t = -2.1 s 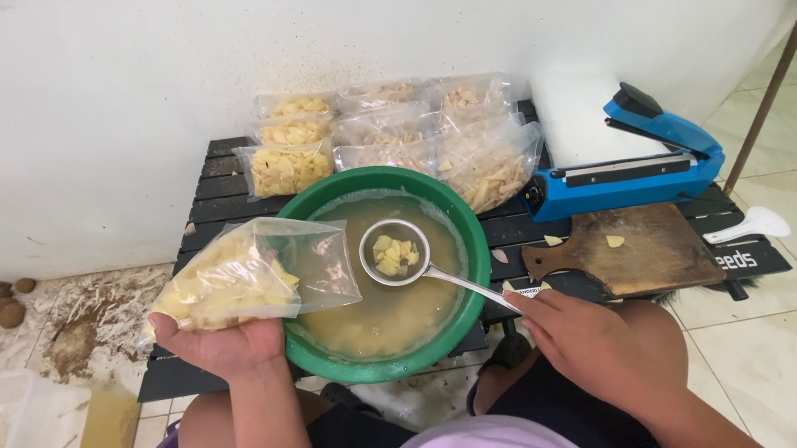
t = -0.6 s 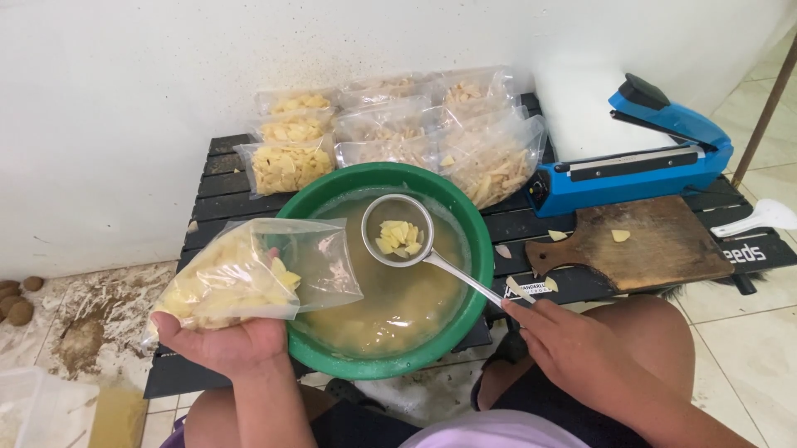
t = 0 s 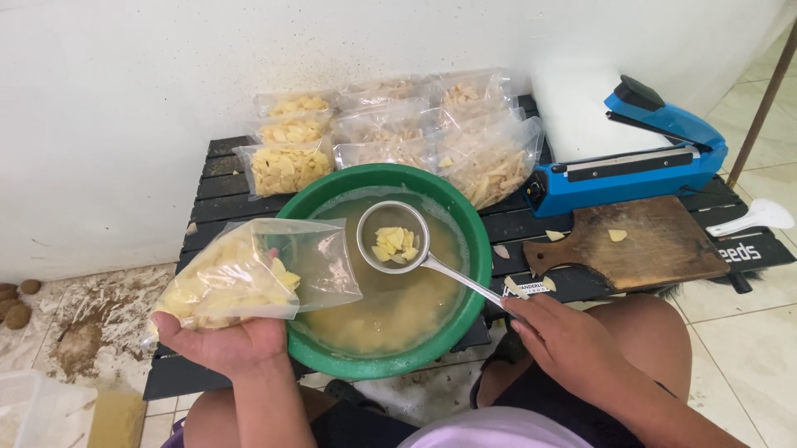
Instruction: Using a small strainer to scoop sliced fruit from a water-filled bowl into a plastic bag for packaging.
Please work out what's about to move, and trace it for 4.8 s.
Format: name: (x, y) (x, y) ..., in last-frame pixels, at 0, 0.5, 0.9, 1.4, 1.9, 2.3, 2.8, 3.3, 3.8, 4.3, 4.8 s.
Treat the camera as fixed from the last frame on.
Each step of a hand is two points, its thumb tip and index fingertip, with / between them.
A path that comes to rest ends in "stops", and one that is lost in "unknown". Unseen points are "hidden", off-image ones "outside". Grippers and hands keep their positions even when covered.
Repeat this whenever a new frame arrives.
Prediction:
small metal strainer: (394, 238) (394, 240) (393, 242) (391, 245) (391, 245) (392, 244) (393, 242) (392, 256) stops

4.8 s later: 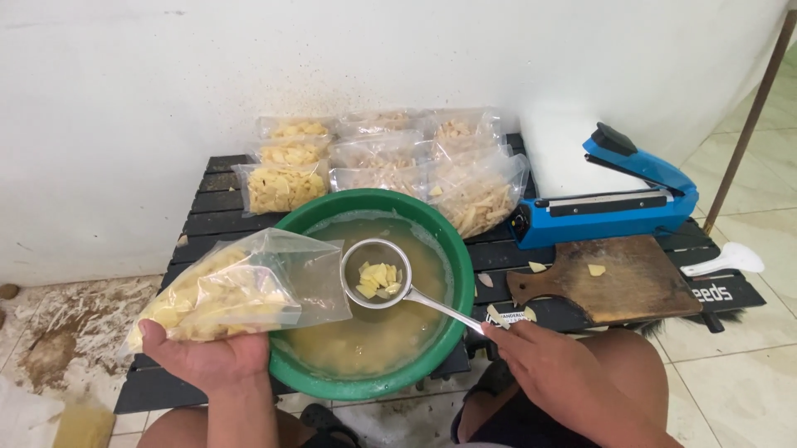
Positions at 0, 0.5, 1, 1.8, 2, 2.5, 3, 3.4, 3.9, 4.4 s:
small metal strainer: (376, 274) (378, 277) (376, 271) (378, 268) (378, 269) (382, 258) (381, 262) (383, 266) stops

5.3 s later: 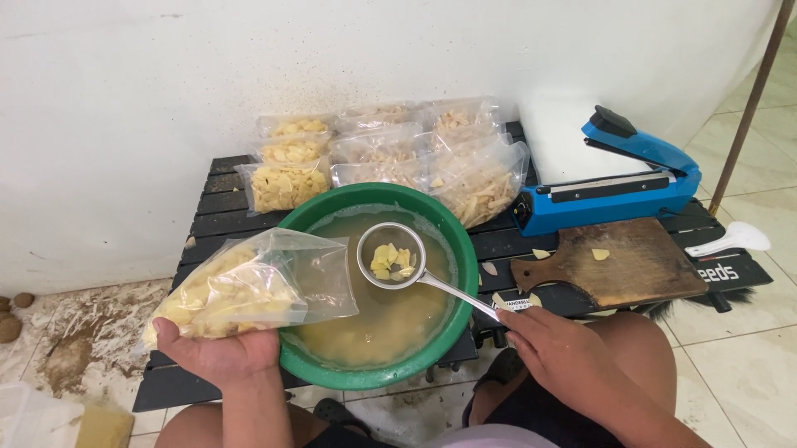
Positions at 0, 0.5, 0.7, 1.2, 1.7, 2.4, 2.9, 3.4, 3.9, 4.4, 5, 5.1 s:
small metal strainer: (391, 255) (391, 256) (391, 262) (386, 253) (388, 252) (390, 253) (391, 252) (391, 248) (386, 255) (385, 265) (385, 272) (388, 262)

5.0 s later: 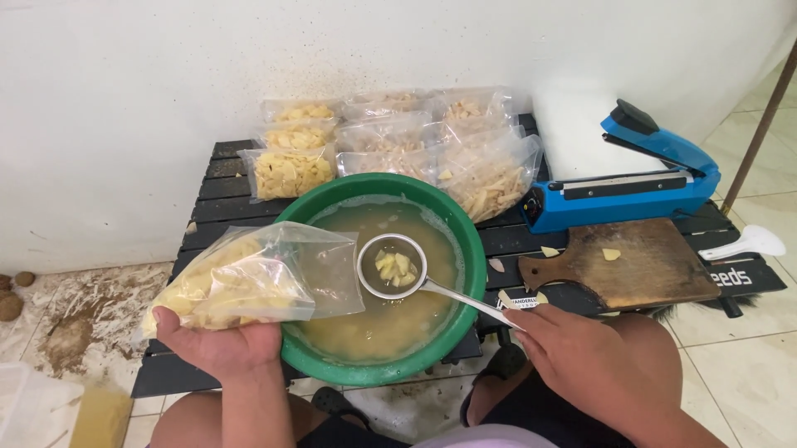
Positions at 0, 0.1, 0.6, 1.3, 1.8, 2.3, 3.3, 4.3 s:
small metal strainer: (392, 266) (396, 255) (395, 263) (393, 271) (396, 264) (398, 253) (401, 258) (405, 242)
right hand: (519, 339)/(506, 310) (519, 335)/(507, 307) (524, 336)/(511, 309) (521, 338)/(508, 312) (525, 329)/(511, 304) (526, 330)/(513, 302) (533, 332)/(518, 303) (532, 333)/(522, 306)

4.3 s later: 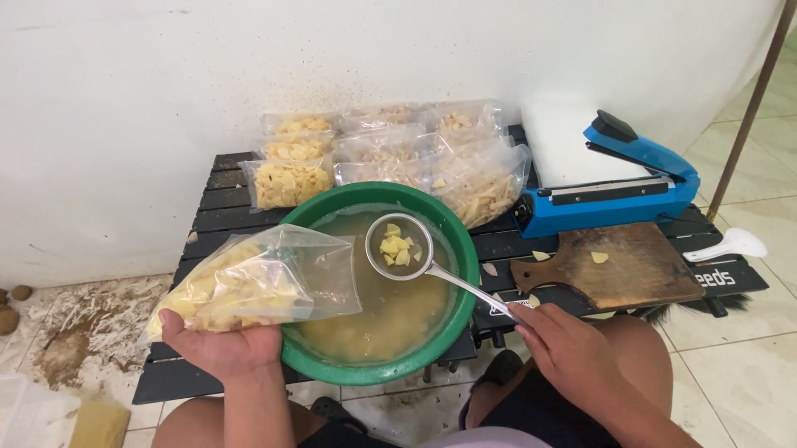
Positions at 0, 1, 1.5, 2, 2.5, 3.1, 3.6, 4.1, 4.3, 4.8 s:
left hand: (168, 313)/(201, 253) (171, 312)/(203, 255) (170, 312)/(202, 253) (172, 312)/(204, 252) (168, 312)/(205, 248) (172, 297)/(214, 235) (178, 296)/(215, 238) (173, 303)/(214, 242) stops
right hand: (522, 332)/(512, 306) (523, 333)/(513, 305) (525, 327)/(514, 303) (515, 327)/(507, 300) (509, 322)/(506, 305) (507, 318)/(498, 296) (503, 314)/(497, 294) (507, 325)/(499, 296) (508, 327)/(500, 297) (506, 333)/(500, 302)

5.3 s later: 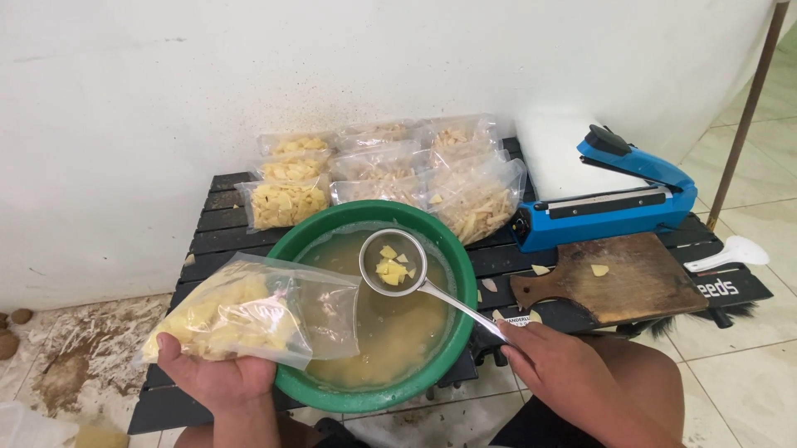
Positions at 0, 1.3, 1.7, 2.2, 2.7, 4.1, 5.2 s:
left hand: (164, 336)/(204, 273) (162, 335)/(207, 270) (163, 337)/(209, 273) (165, 336)/(211, 273) (168, 337)/(210, 274) (167, 355)/(199, 290) (167, 351)/(202, 287)

